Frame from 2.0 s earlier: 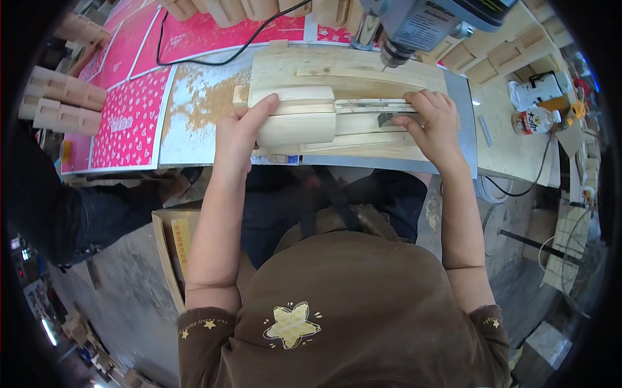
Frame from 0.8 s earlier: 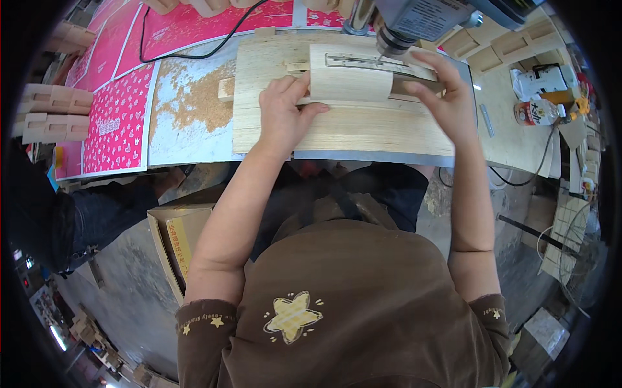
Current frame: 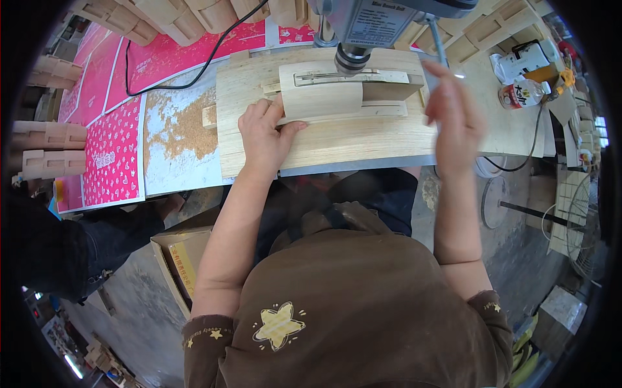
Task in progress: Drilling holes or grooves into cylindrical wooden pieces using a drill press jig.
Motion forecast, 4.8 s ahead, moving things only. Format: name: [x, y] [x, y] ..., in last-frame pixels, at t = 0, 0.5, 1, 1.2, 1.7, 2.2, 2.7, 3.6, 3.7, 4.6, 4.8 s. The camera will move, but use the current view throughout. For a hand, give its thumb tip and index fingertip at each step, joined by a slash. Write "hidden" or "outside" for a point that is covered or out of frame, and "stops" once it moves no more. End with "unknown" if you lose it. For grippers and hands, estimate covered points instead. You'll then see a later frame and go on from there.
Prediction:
grooved wooden cylinder: [322, 91] [341, 92] [358, 87] [353, 87] [356, 81] [339, 87] [291, 137] [346, 99] [344, 88] [326, 88] [328, 87]
wooden jig with metal guide: [362, 100] [379, 101] [398, 98] [390, 97] [397, 89] [387, 93] [369, 128] [388, 109] [382, 98] [367, 98] [368, 97]
drill press feed lever with red knob: [438, 47] outside [455, 67] [426, 62] outside outside hidden hidden hidden [468, 34] [439, 48]
left hand: [303, 127]/[289, 97] [313, 127]/[303, 97] [333, 121]/[322, 93] [332, 122]/[321, 90] [339, 112]/[325, 86] [319, 115]/[303, 95] [268, 130]/[255, 141] [326, 141]/[301, 108] [327, 134]/[304, 97] [309, 125]/[287, 92] [311, 125]/[290, 91]

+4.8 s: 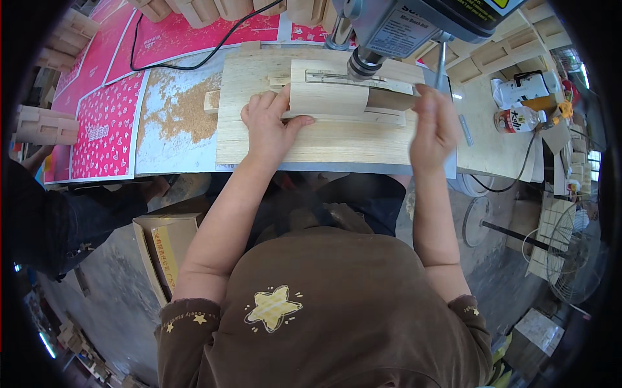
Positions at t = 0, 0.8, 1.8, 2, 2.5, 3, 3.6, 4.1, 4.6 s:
grooved wooden cylinder: [329, 88] [354, 91] [360, 94] [337, 99] [111, 114] [108, 107] [80, 127] stops
wooden jig with metal guide: [367, 102] [389, 105] [398, 109] [387, 115] [369, 125] [367, 133] [365, 134] [359, 131] [360, 137]
drill press feed lever with red knob: [441, 64] [470, 48] hidden hidden hidden hidden outside stops
left hand: [308, 123]/[292, 87] [326, 122]/[316, 86] [336, 117]/[322, 93] [316, 123]/[303, 99] [110, 122]/[101, 117] [92, 111]/[88, 118] [105, 75]/[76, 87] unknown
right hand: [427, 95]/[419, 92] [499, 40]/[484, 41] [443, 53]/[443, 33] [411, 114]/[410, 97] [415, 135]/[420, 124] [414, 146]/[418, 133] [411, 152]/[416, 141] [403, 149]/[409, 136] [406, 153]/[410, 139]

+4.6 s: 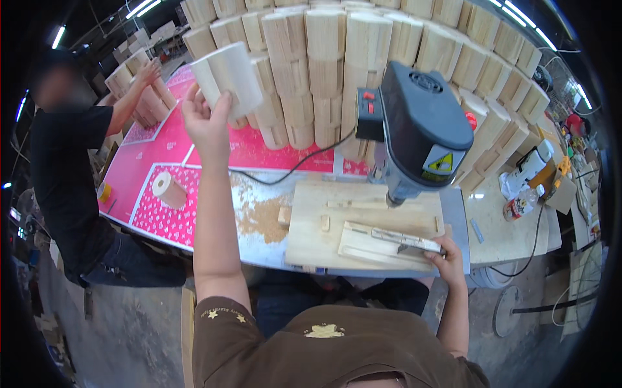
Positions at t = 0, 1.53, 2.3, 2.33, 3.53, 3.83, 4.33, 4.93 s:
grooved wooden cylinder: [228, 82] [366, 246] [369, 211] [369, 211] [366, 213] [384, 208] [396, 208] [397, 201]
wooden jig with metal guide: [392, 246] [393, 249] [395, 220] [395, 219] [392, 222] [408, 217] [417, 217] [419, 215]
drill press feed lever with red knob: [469, 122] hidden hidden hidden [446, 182] [441, 187] [435, 192] hidden
left hand: [224, 94]/[204, 83] [345, 224]/[350, 224] [350, 236]/[345, 212] [349, 237]/[345, 212] [350, 237]/[349, 212] [364, 234]/[359, 215] [374, 234]/[370, 208] [380, 229]/[373, 206]
right hand: [426, 255]/[430, 244] [411, 246]/[413, 234] [414, 214]/[417, 198] [415, 213]/[419, 195] [473, 158]/[466, 158] [468, 106]/[461, 104] [442, 206]/[437, 199] [473, 120]/[472, 110]

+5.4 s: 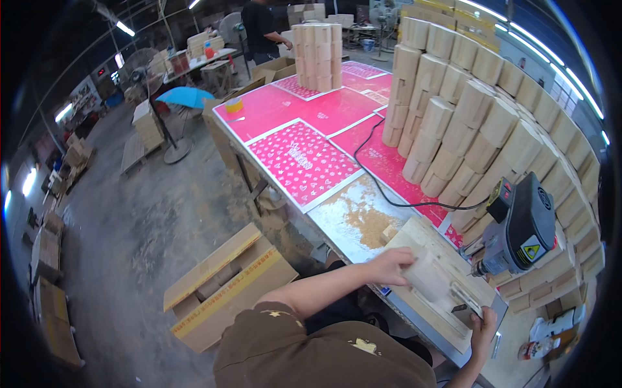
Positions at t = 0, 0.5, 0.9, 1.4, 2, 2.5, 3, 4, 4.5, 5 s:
grooved wooden cylinder: [427, 276] [412, 282] [433, 299] [432, 296] [432, 296] [435, 292] [442, 276] [434, 276] [436, 279] [453, 283]
wooden jig with metal guide: [453, 307] [439, 306] [446, 315] [441, 312] [438, 318] [446, 310] [455, 296] [446, 295] [448, 299] [465, 302]
drill press feed lever with red knob: hidden hidden hidden [550, 243] [550, 243] [550, 243] [536, 259] [508, 285] [532, 264] [520, 282]
left hand: [409, 283]/[408, 267] [417, 264]/[399, 266] [432, 274]/[419, 287] [301, 235]/[295, 222] [285, 249]/[273, 232] [414, 306]/[426, 278] [417, 285]/[427, 266] [412, 282]/[419, 268] [416, 288]/[425, 271] [430, 289]/[439, 274]
right hand: [474, 319]/[481, 311] [461, 320]/[472, 307] [454, 322]/[465, 311] [453, 320]/[465, 312] [450, 325]/[462, 316] [458, 317]/[469, 307] [465, 299]/[476, 289] [490, 300]/[493, 295] [540, 251]/[535, 259] [511, 294]/[506, 296]

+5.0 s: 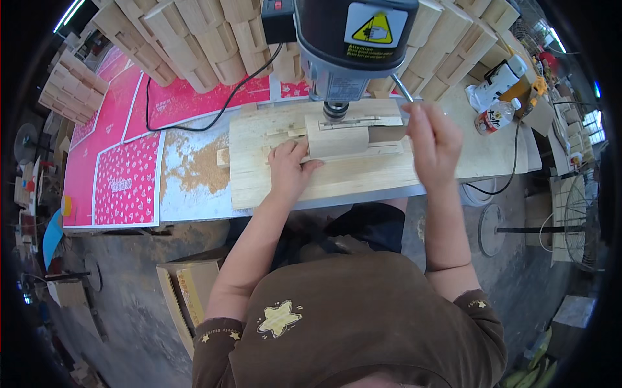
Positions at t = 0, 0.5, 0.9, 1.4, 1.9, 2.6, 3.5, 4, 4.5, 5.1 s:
grooved wooden cylinder: [337, 135] [346, 129] [339, 140] [302, 151] [259, 189] [322, 165] [314, 142] [314, 142] [329, 139] [339, 138]
wooden jig with metal guide: [367, 142] [374, 139] [366, 146] [346, 148] [339, 180] [353, 170] [345, 148] [345, 149] [359, 147] [367, 146]
drill press feed lever with red knob: [402, 89] [412, 85] [402, 21] [401, 16] [401, 16] hidden [421, 16] [389, 102] [409, 40] [387, 102]
left hand: [319, 163]/[313, 143] [328, 161]/[318, 140] [328, 166]/[315, 145] [292, 175]/[283, 161] [240, 187]/[239, 194] [278, 158]/[290, 170] [299, 173]/[288, 145] [299, 173]/[288, 146] [309, 170]/[299, 145] [318, 169]/[310, 141]
right hand: [405, 106]/[403, 112] [446, 82]/[436, 92] [409, 21]/[403, 14] [370, 148]/[370, 133] [372, 167]/[373, 151] [364, 165]/[365, 149] [423, 28]/[422, 20] [391, 128]/[387, 124] [413, 11]/[408, 17] [380, 130]/[377, 127]

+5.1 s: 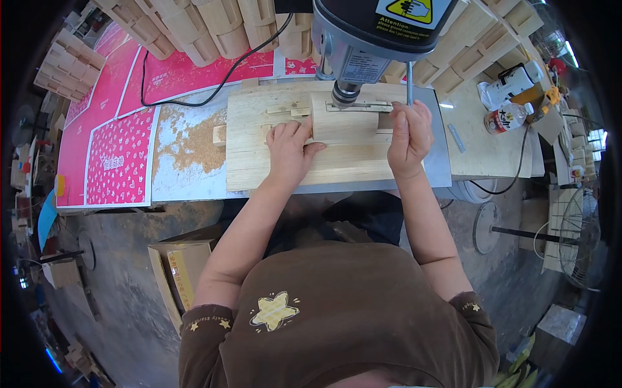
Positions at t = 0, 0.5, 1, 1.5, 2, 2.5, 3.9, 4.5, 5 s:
grooved wooden cylinder: [345, 116] [348, 117] [282, 136] [146, 149] [106, 148] [99, 150] stops
grooved wooden cylinder: outside outside outside outside outside outside [289, 162] [340, 137] [321, 117]
wooden jig with metal guide: [375, 127] [380, 129] [364, 142] [364, 160] [366, 164] [363, 165] [356, 156] [373, 147] [357, 125]
left hand: [320, 147]/[314, 117] [330, 148]/[319, 119] [262, 157]/[255, 142] [139, 154]/[133, 153] [106, 149]/[98, 148] [141, 42]/[117, 43] [284, 148]/[284, 135] [325, 176]/[306, 149] [305, 151]/[291, 119]
right hand: [396, 112]/[393, 108] outside/[436, 6] [403, 143]/[403, 129] [408, 165]/[409, 152] [408, 173]/[409, 160] [405, 175]/[408, 163] [391, 147]/[389, 133] [394, 143]/[398, 128] [378, 118]/[386, 92]

